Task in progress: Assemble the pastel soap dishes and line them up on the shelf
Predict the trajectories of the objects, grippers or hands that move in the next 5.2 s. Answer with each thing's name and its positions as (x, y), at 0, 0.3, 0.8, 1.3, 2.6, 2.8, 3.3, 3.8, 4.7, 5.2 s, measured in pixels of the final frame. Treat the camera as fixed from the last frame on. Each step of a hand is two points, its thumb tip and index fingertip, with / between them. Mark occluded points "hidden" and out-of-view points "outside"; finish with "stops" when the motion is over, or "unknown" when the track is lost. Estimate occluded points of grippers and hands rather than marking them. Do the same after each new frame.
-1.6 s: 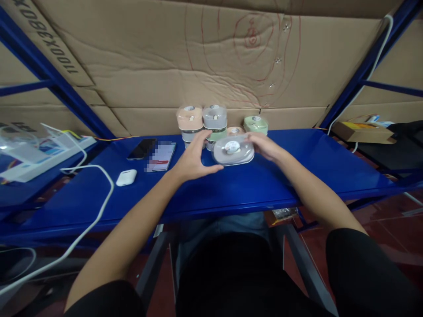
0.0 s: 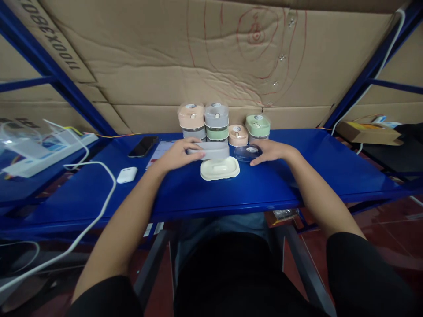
grey soap dish body: (213, 151) (202, 152) (202, 156) (214, 153) (227, 165) (229, 166) (227, 167) (228, 167) (276, 136) (276, 135)
clear soap dish lid: (247, 153) (248, 156) (249, 156) (254, 153) (240, 148) (233, 156) (228, 161) (229, 162) (276, 129) (276, 129)
cream soap dish base: (220, 168) (220, 168) (220, 168) (220, 168) (220, 168) (220, 168) (234, 178) (232, 179) hidden hidden
left hand: (207, 155)/(205, 157) (200, 160)/(196, 157) (199, 169)/(196, 163) (211, 166)/(207, 159) (225, 179)/(224, 158) (229, 184)/(224, 147) (231, 181)/(226, 154) (226, 181)/(224, 151) (225, 176)/(225, 156) (225, 176)/(224, 156)
right hand: (249, 166)/(243, 148) (250, 168)/(243, 148) (252, 171)/(242, 151) (256, 167)/(248, 147) (237, 164)/(231, 136) (232, 170)/(223, 146) (225, 176)/(219, 152) (232, 179)/(224, 155) (277, 127)/(282, 126) (277, 129)/(284, 126)

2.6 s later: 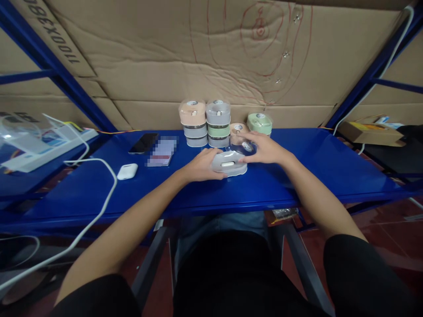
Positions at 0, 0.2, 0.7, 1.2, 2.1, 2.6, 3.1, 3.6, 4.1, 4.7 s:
grey soap dish body: (229, 163) (231, 164) (228, 165) (230, 165) (278, 134) stops
clear soap dish lid: (243, 146) (234, 154) (229, 159) (231, 160) (278, 128) stops
green soap dish body: (260, 125) (260, 125) (260, 125) (260, 125) (260, 125) (260, 125) (256, 123) (239, 149) (228, 162) (224, 158)
clear soap dish lid: (260, 118) (260, 118) (260, 118) (260, 118) (260, 118) (260, 118) (257, 117) (241, 141) (230, 156) (253, 147)
cream soap dish base: hidden hidden hidden hidden hidden hidden hidden (239, 159) (234, 175) (226, 172)
left hand: (226, 177)/(225, 156) (230, 182)/(225, 145) (231, 179)/(227, 152) (227, 179)/(224, 149) (226, 174)/(226, 154) (226, 174)/(225, 154) (226, 175)/(226, 154) (225, 170)/(220, 139) (226, 178)/(225, 143) (221, 159)/(221, 160)
right hand: (237, 162)/(232, 134) (233, 168)/(224, 144) (226, 174)/(220, 150) (233, 177)/(225, 153) (279, 126)/(283, 125) (279, 128)/(286, 125) (248, 127)/(262, 116) (247, 157)/(240, 138) (231, 172)/(224, 146) (251, 156)/(249, 144)

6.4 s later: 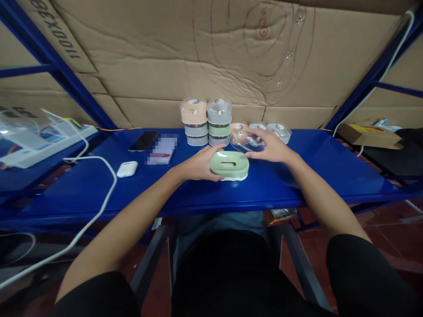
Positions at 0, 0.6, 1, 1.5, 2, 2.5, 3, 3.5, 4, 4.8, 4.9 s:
green soap dish body: (229, 163) (231, 165) (232, 165) (230, 164) (241, 147) (278, 123) (278, 123) (281, 125) stops
clear soap dish lid: (248, 140) (238, 153) (233, 159) (232, 159) (245, 141) (280, 117) stops
cream soap dish base: (233, 177) (233, 177) (236, 177) (235, 177) (238, 158) hidden hidden hidden hidden hidden hidden
grey soap dish body: (257, 129) (257, 129) (257, 129) (257, 129) (257, 129) (257, 129) (257, 129) (258, 135) (262, 159) (232, 164) (230, 163)
clear soap dish lid: (258, 126) (258, 126) (258, 126) (258, 126) (258, 126) (258, 126) (258, 126) (257, 128) (258, 151) (243, 139) (253, 140)
cream soap dish base: hidden hidden hidden hidden hidden hidden hidden hidden (265, 171) (233, 174) (233, 174)
left hand: (222, 180)/(228, 147) (227, 181)/(229, 148) (230, 181)/(226, 144) (229, 182)/(226, 146) (220, 170)/(218, 142) (219, 166)/(217, 144) (219, 167)/(217, 146) (219, 167)/(218, 147) (220, 171)/(219, 146) (224, 178)/(229, 150) (222, 175)/(227, 162)
right hand: (244, 157)/(243, 133) (236, 167)/(228, 144) (234, 176)/(224, 152) (231, 176)/(221, 152) (245, 161)/(238, 130) (270, 124)/(289, 116) (273, 128)/(294, 116) (248, 149)/(251, 135) (242, 162)/(248, 144) (232, 152)/(239, 133) (241, 145)/(251, 136)

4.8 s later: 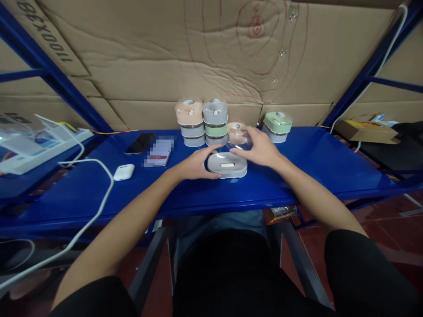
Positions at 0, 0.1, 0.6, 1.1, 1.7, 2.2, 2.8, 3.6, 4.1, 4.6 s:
grey soap dish body: (227, 165) (225, 163) (210, 148) (203, 152) (205, 151) (230, 165) (234, 168) (226, 166) (257, 156) (257, 139)
clear soap dish lid: (239, 139) (250, 139) (253, 148) (260, 151) (245, 153) (255, 146) (244, 142) (229, 160) (258, 150) (257, 132)
cream soap dish base: (231, 175) (231, 175) (231, 175) (223, 170) (232, 174) (232, 174) (232, 174) (232, 178) hidden hidden
left hand: (222, 178)/(226, 150) (220, 175)/(225, 163) (208, 155)/(206, 153) (201, 167)/(197, 158) (204, 164)/(202, 142) (227, 181)/(227, 150) (229, 183)/(233, 153) (228, 181)/(224, 145) (229, 171)/(227, 154) (228, 171)/(227, 159)
right hand: (229, 152)/(236, 132) (238, 145)/(248, 135) (245, 159)/(252, 147) (232, 187)/(221, 161) (235, 165)/(232, 149) (252, 158)/(255, 143) (240, 156)/(240, 133) (226, 175)/(222, 151) (253, 164)/(262, 148) (253, 145)/(261, 136)

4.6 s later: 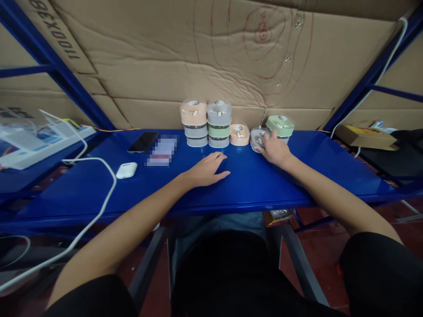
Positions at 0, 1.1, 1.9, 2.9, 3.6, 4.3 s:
peach soap dish body: (239, 136) (241, 147) (230, 166) (208, 154) (234, 167) (237, 169)
clear soap dish lid: (239, 129) (242, 140) (241, 150) (253, 151) (253, 151) (243, 156)
left hand: (230, 172)/(229, 160) (229, 172)/(228, 160) (228, 181)/(229, 144) (204, 165)/(203, 160) (229, 181)/(230, 165) (233, 183)/(228, 147)
right hand: (255, 147)/(263, 138) (238, 148)/(244, 142) (239, 164)/(235, 144) (250, 165)/(249, 146) (251, 163)/(249, 146) (243, 170)/(234, 149)

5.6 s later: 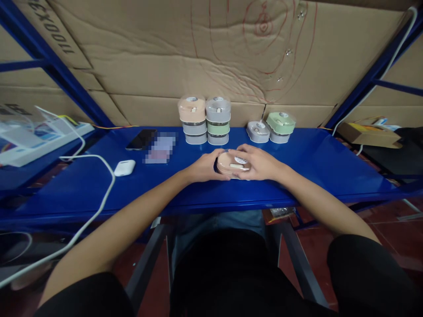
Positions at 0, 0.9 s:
peach soap dish body: (233, 166) (238, 154)
clear soap dish lid: (235, 160) (241, 148)
left hand: (230, 180)/(229, 153) (226, 164)/(222, 143)
right hand: (235, 176)/(226, 154) (240, 167)/(238, 139)

